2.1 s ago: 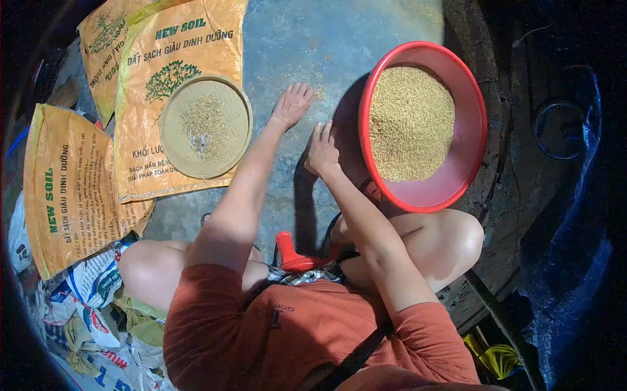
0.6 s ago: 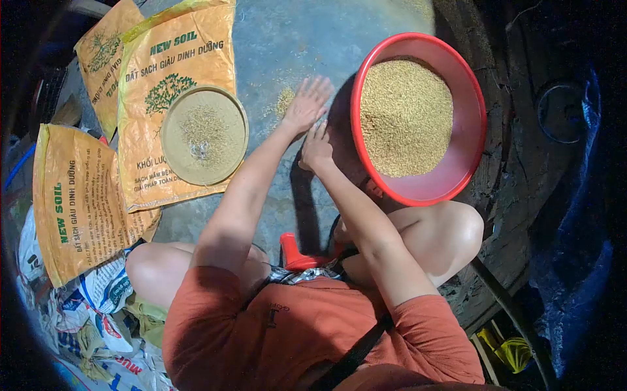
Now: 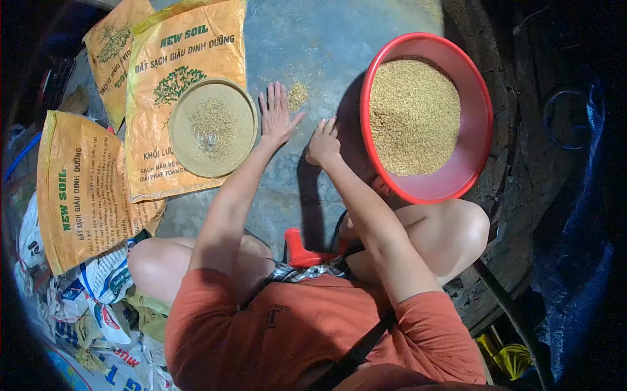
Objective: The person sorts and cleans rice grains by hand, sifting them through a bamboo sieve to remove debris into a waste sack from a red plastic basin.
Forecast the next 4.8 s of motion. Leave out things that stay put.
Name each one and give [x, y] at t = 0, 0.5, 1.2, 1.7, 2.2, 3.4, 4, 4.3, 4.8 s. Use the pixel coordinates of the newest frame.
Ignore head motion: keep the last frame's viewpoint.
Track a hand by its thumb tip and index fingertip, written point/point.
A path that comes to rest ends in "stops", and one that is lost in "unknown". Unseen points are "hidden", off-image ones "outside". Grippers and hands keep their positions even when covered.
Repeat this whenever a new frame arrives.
round woven bamboo sieve: [213, 128] [213, 128] [213, 128] [213, 128] [213, 128] [213, 128] [213, 128] [213, 128] [217, 111]
small clear plastic scrap: [208, 143] [208, 143] [208, 143] [208, 143] [208, 143] [208, 143] [208, 143] [208, 143] [213, 125]
left hand: [305, 111]/[284, 85] [306, 91]/[300, 83] [226, 100]/[221, 98] [299, 98]/[268, 76] [327, 86]/[325, 64] [248, 113]/[248, 109] [279, 132]/[282, 126] [245, 123]/[245, 118] [191, 150]/[188, 148]
right hand: [311, 153]/[325, 121] [307, 154]/[325, 121] [309, 153]/[327, 120] [309, 154]/[327, 121] [310, 152]/[323, 122] [315, 155]/[327, 121] [315, 149]/[326, 120] [319, 143]/[325, 121] [290, 156]/[294, 142]

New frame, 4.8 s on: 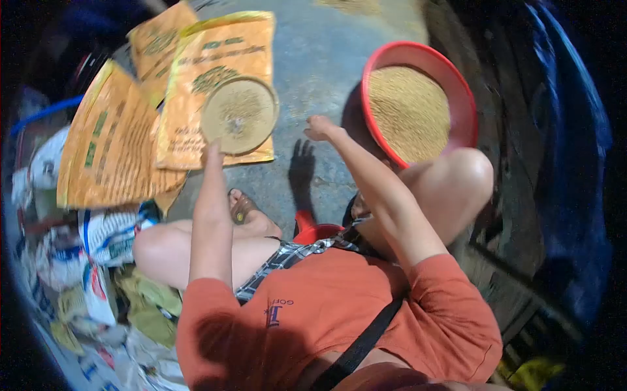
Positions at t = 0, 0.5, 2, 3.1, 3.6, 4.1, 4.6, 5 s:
round woven bamboo sieve: [240, 115] [260, 94] [302, 100] [296, 66] [298, 75] [298, 73] [298, 72] [300, 98]
small clear plastic scrap: [236, 126] [253, 102] [289, 104] [283, 85] [282, 89] [281, 92] [282, 93] [285, 110]
left hand: [215, 142]/[212, 141] [228, 117]/[229, 117] [252, 103]/[252, 111] [243, 81]/[246, 84] [245, 82]/[249, 89] [243, 86]/[249, 87] [244, 83]/[248, 88] [251, 97]/[250, 108]
right hand: [305, 131]/[309, 124] [318, 126]/[322, 126] [346, 114]/[354, 111] [346, 92]/[355, 88] [346, 101]/[354, 97] [347, 97]/[354, 94] [348, 95]/[355, 93] [344, 105]/[348, 108]

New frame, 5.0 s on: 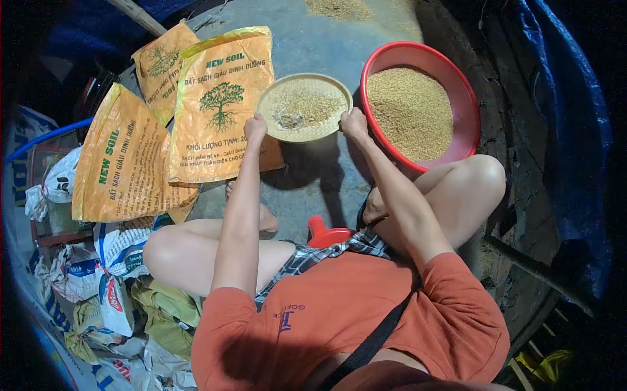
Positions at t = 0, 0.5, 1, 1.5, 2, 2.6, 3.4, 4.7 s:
round woven bamboo sieve: [304, 108] [307, 103] [293, 69] [300, 90] [296, 101] [296, 100] [286, 67] [300, 96]
small clear plastic scrap: [290, 120] [291, 110] [273, 93] [279, 105] [284, 99] [289, 91] [274, 42] hidden
left hand: [257, 109]/[257, 121] [261, 105]/[260, 115] [242, 84]/[248, 92] [255, 96]/[255, 102] [285, 95]/[286, 92] [241, 95]/[232, 91] [232, 95]/[235, 95] [253, 110]/[254, 114]
right hand: [346, 110]/[351, 112] [348, 110]/[353, 111] [342, 86]/[348, 80] [337, 105]/[336, 112] [329, 115]/[329, 122] [329, 116]/[330, 123] [338, 92]/[341, 92] [342, 106]/[347, 109]

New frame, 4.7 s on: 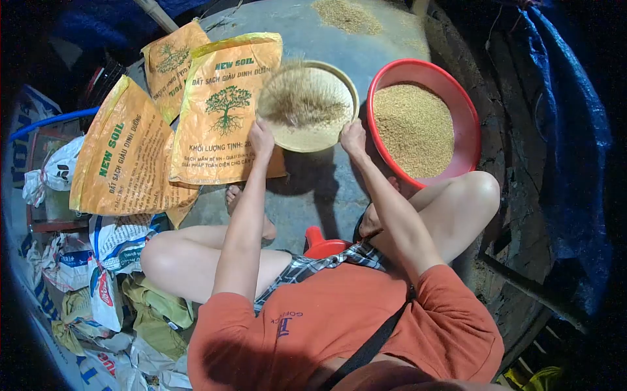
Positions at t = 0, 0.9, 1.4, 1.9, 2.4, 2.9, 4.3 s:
round woven bamboo sieve: [308, 107] [303, 79] [306, 100] [307, 115] [309, 115] [304, 115] [302, 75]
small clear plastic scrap: hidden [288, 111] [285, 129] [286, 134] [288, 130] [281, 126] [273, 100]
left hand: [260, 116]/[260, 120] [250, 101]/[254, 105] [256, 111]/[260, 118] [262, 118]/[263, 125] [263, 114]/[263, 119] [259, 119]/[259, 126] [247, 94]/[252, 99]
right hand: [348, 120]/[352, 122] [349, 106]/[352, 108] [348, 120]/[352, 123] [344, 133]/[344, 139] [342, 137]/[339, 143] [340, 129]/[342, 132] [351, 105]/[352, 105]

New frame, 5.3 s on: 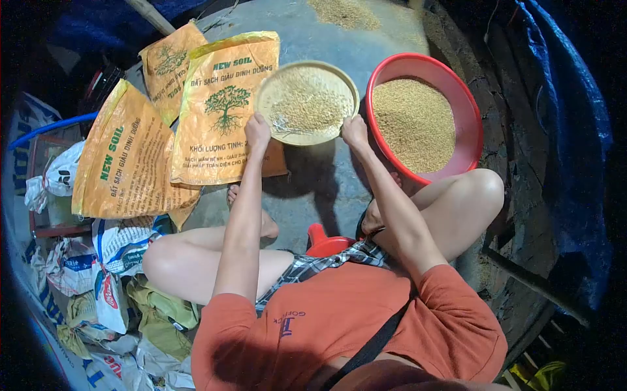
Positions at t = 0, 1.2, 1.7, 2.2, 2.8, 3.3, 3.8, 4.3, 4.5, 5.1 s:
round woven bamboo sieve: [308, 103] [310, 114] [310, 109] [310, 91] [313, 87] [293, 104] [297, 70] [300, 80] [301, 85] [299, 95]
small clear plastic scrap: [280, 125] [281, 130] [280, 124] [275, 110] [280, 89] [262, 115] [273, 84] [272, 81] hidden hidden
left hand: [260, 113]/[260, 122] [263, 119]/[263, 128] [261, 113]/[262, 120] [257, 97]/[259, 103] [264, 79]/[263, 89] [244, 112]/[248, 119] [242, 93]/[247, 97] [246, 97]/[250, 102] [249, 98]/[251, 104] [252, 110]/[252, 113]
right hand: [347, 117]/[351, 122] [348, 125]/[353, 128] [348, 124]/[352, 127] [349, 116]/[353, 119] [345, 107]/[340, 115] [330, 116]/[325, 123] [346, 103]/[349, 104] [347, 106]/[348, 110] [345, 107]/[347, 107] [342, 110]/[345, 113]

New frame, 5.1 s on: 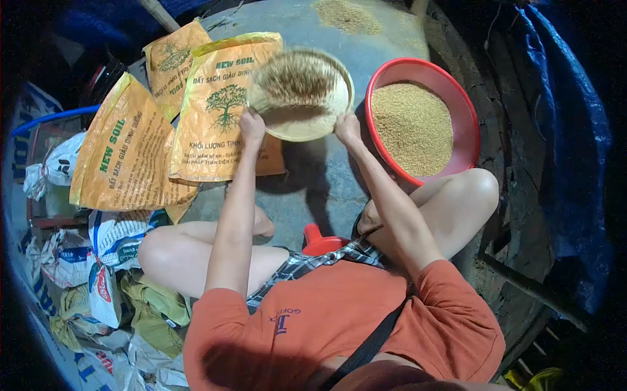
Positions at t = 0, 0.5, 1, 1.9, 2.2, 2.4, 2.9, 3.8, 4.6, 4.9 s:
round woven bamboo sieve: [300, 95] [293, 77] [295, 68] [303, 105] [300, 88] [300, 108] [302, 110] [313, 80] [305, 106] [298, 72]
small clear plastic scrap: hidden hidden [254, 64] hidden hidden hidden hidden [277, 78] [278, 107] [265, 78]
left hand: [253, 109]/[253, 111] [245, 99]/[247, 98] [241, 89]/[241, 91] [257, 111]/[256, 116] [251, 101]/[252, 105] [253, 116]/[253, 121] [256, 115]/[255, 122] [262, 82]/[265, 89] [259, 107]/[259, 114] [242, 90]/[246, 95]
right hand: [341, 111]/[344, 114] [340, 100]/[341, 102] [342, 101]/[345, 102] [342, 122]/[344, 128] [343, 112]/[345, 115] [337, 126]/[338, 132] [338, 126]/[339, 132] [349, 112]/[348, 114] [341, 129]/[338, 136] [343, 107]/[349, 106]

